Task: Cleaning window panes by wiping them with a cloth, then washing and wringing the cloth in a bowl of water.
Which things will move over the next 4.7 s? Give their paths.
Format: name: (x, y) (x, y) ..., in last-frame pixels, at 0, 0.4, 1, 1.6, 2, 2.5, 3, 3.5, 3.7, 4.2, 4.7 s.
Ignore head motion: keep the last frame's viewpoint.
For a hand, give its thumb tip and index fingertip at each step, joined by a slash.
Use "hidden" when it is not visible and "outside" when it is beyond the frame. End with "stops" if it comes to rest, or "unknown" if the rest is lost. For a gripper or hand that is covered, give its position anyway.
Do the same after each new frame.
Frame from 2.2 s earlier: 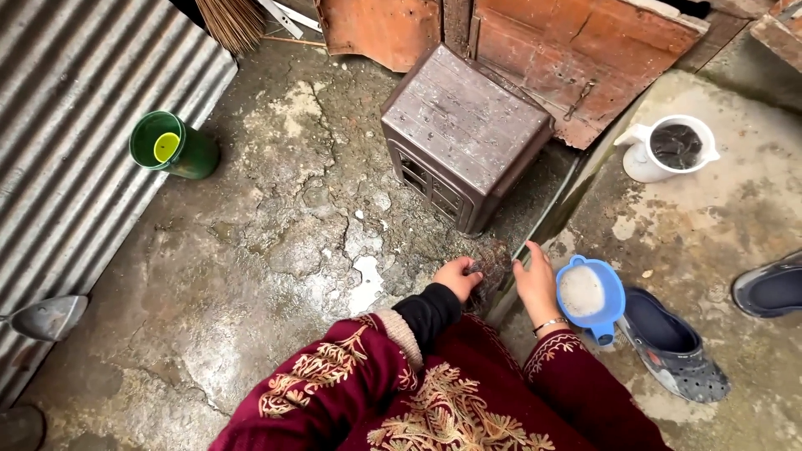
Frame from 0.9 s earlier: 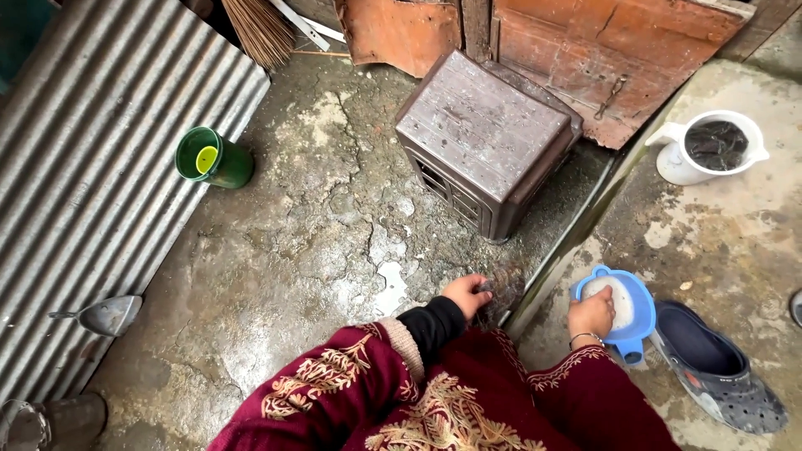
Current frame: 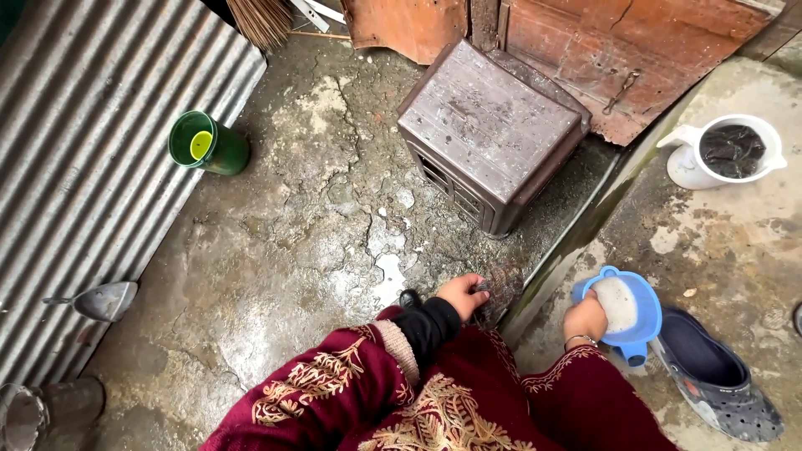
blue plastic jug: (620, 308) (600, 279) (502, 129) (472, 111) (460, 88) stops
dark grey cloth: (499, 288) (488, 271) (428, 204) (416, 158) (463, 99) (466, 114) (460, 123) (455, 131) (451, 119) stops
left hand: (488, 295)/(486, 290) (478, 279)/(476, 274) (419, 210)/(416, 204) (406, 167)/(408, 163) (451, 126)/(451, 113) (393, 85)/(399, 80) (422, 126)/(424, 123) (409, 131)/(414, 125) (414, 130)/(419, 125) (420, 136)/(426, 131) (424, 137)/(430, 132)
right hand: (582, 308)/(583, 302) (579, 289)/(580, 276) (491, 154)/(481, 141) (452, 139)/(445, 124) (452, 84)/(469, 72) (465, 133)/(457, 115) (466, 145)/(463, 135) (460, 121)/(463, 121) (441, 103)/(462, 118) (473, 136)/(460, 127) (446, 98)/(470, 116)

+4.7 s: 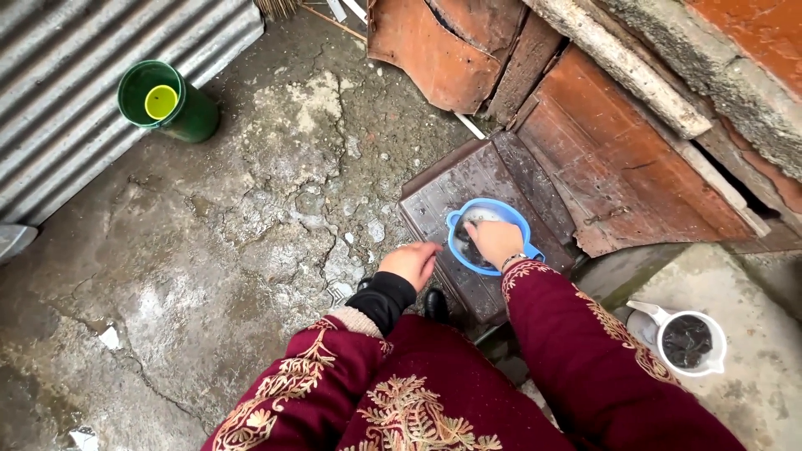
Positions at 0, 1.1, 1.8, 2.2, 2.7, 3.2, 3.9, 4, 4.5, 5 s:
left hand: (433, 259)/(440, 252) (412, 258)/(417, 251) (405, 260)/(410, 253) (412, 262)/(417, 254) (416, 261)/(419, 255) (405, 263)/(410, 255) (415, 264)/(420, 256) stops
right hand: (466, 223)/(483, 243) (469, 220)/(481, 238) (482, 242)/(479, 241) (467, 224)/(476, 241) (471, 254)/(476, 229) (481, 244)/(484, 241) (471, 254)/(476, 238) (468, 255)/(473, 240) (462, 235)/(468, 230) (459, 244)/(468, 246)

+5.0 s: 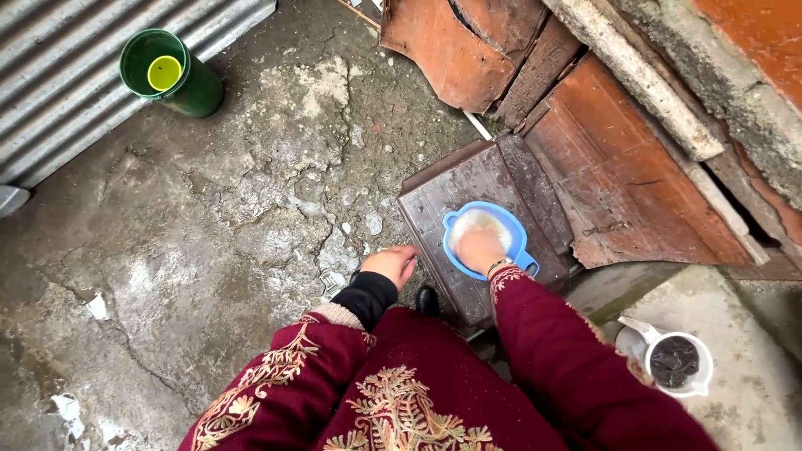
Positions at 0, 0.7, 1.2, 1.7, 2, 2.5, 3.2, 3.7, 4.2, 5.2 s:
dark grey cloth: hidden hidden hidden hidden (471, 240) (491, 239) (232, 218) (177, 215) (120, 260) (67, 261)
left hand: (412, 263)/(417, 256) (413, 267)/(416, 259) (413, 269)/(416, 262) (406, 227)/(402, 227) (429, 238)/(421, 239) (399, 239)/(400, 237) outside (111, 184)/(120, 177) (101, 222)/(160, 231) (70, 228)/(101, 230)
right hand: (456, 245)/(465, 248) (463, 246)/(472, 239) (456, 250)/(465, 239) (470, 255)/(476, 246) (468, 240)/(469, 226) (488, 236)/(490, 218) (226, 215)/(229, 190) (168, 215)/(202, 184) (54, 286)/(79, 251) (19, 272)/(41, 254)

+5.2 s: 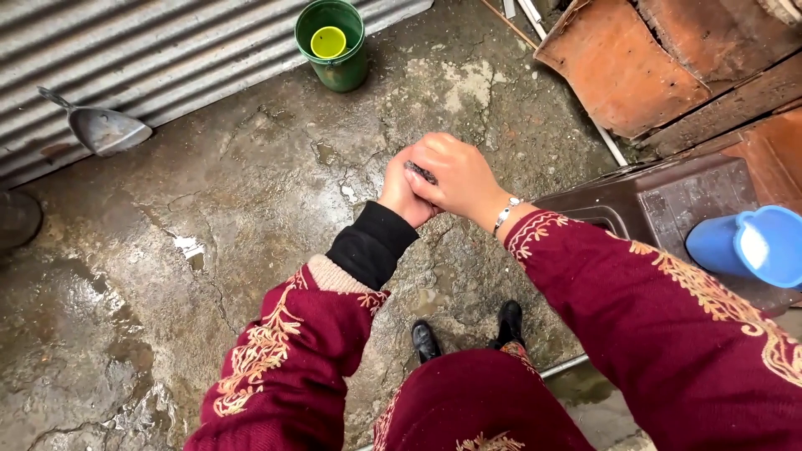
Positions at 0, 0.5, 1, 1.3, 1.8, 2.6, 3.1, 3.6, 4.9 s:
dark grey cloth: (421, 174) (411, 168) (413, 181) (414, 178) (425, 210) (444, 268) (453, 282) (458, 284) (488, 294)
left hand: (423, 144)/(444, 153) (415, 147)/(434, 161) (416, 153)/(434, 172) (415, 157)/(433, 179) (428, 198)/(414, 210) (426, 269)/(414, 252) (433, 267)/(433, 268) (435, 271)/(434, 268) (444, 274)/(444, 268)
right hand: (407, 171)/(412, 160) (390, 150)/(399, 161) (403, 140)/(402, 152) (404, 143)/(396, 154) (441, 195)/(430, 178) (464, 244)/(452, 239) (462, 270)/(456, 250) (482, 289)/(481, 265) (487, 264)/(487, 259)

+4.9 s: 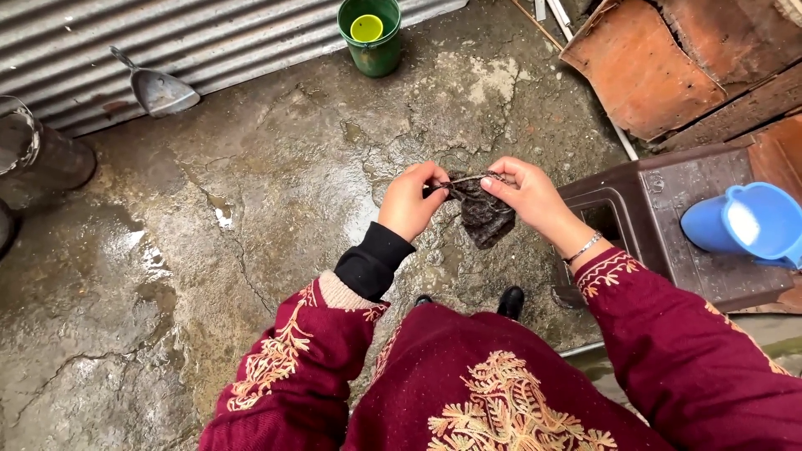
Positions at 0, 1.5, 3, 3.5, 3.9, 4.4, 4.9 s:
dark grey cloth: (481, 209) (459, 202) (439, 168) (451, 161) (459, 195) (433, 175) (405, 159)
left hand: (446, 190)/(446, 185) (438, 205)/(438, 199) (421, 182)/(418, 156) (448, 171)/(453, 119) (424, 173)/(469, 142) (418, 167)/(426, 145) (390, 166)/(391, 137)
right hand: (483, 180)/(483, 178) (487, 199)/(480, 188) (484, 186)/(489, 135) (420, 198)/(450, 137) (438, 198)/(438, 165) (408, 195)/(418, 174) (393, 166)/(413, 170)

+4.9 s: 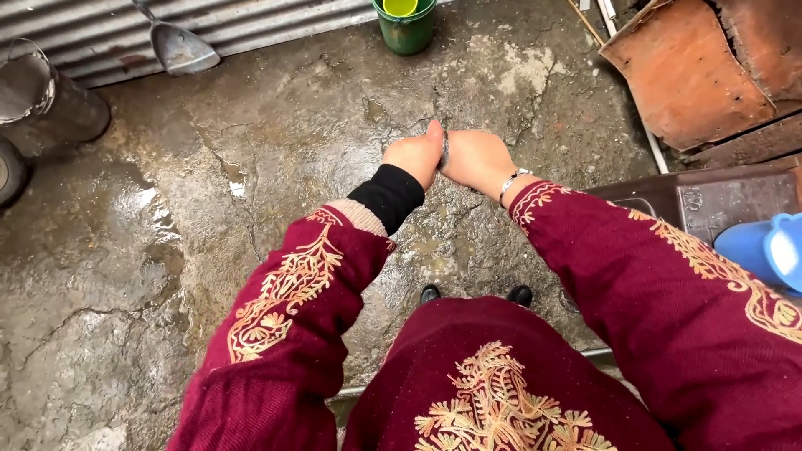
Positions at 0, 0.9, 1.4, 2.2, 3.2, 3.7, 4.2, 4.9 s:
dark grey cloth: (445, 152) (488, 191) (483, 169) (476, 134) (491, 153) hidden hidden hidden
left hand: (427, 157)/(432, 126) (460, 148)/(477, 128) (446, 153)/(447, 153) (455, 139)/(454, 135) (479, 141)/(491, 134) (485, 161)/(478, 148) (484, 152)/(480, 148) (480, 151)/(478, 149)
right hand: (434, 159)/(454, 165) (445, 170)/(459, 165) (453, 167)/(469, 173) (495, 128)/(494, 124) (481, 157)/(493, 159) (488, 149)/(503, 158) stops

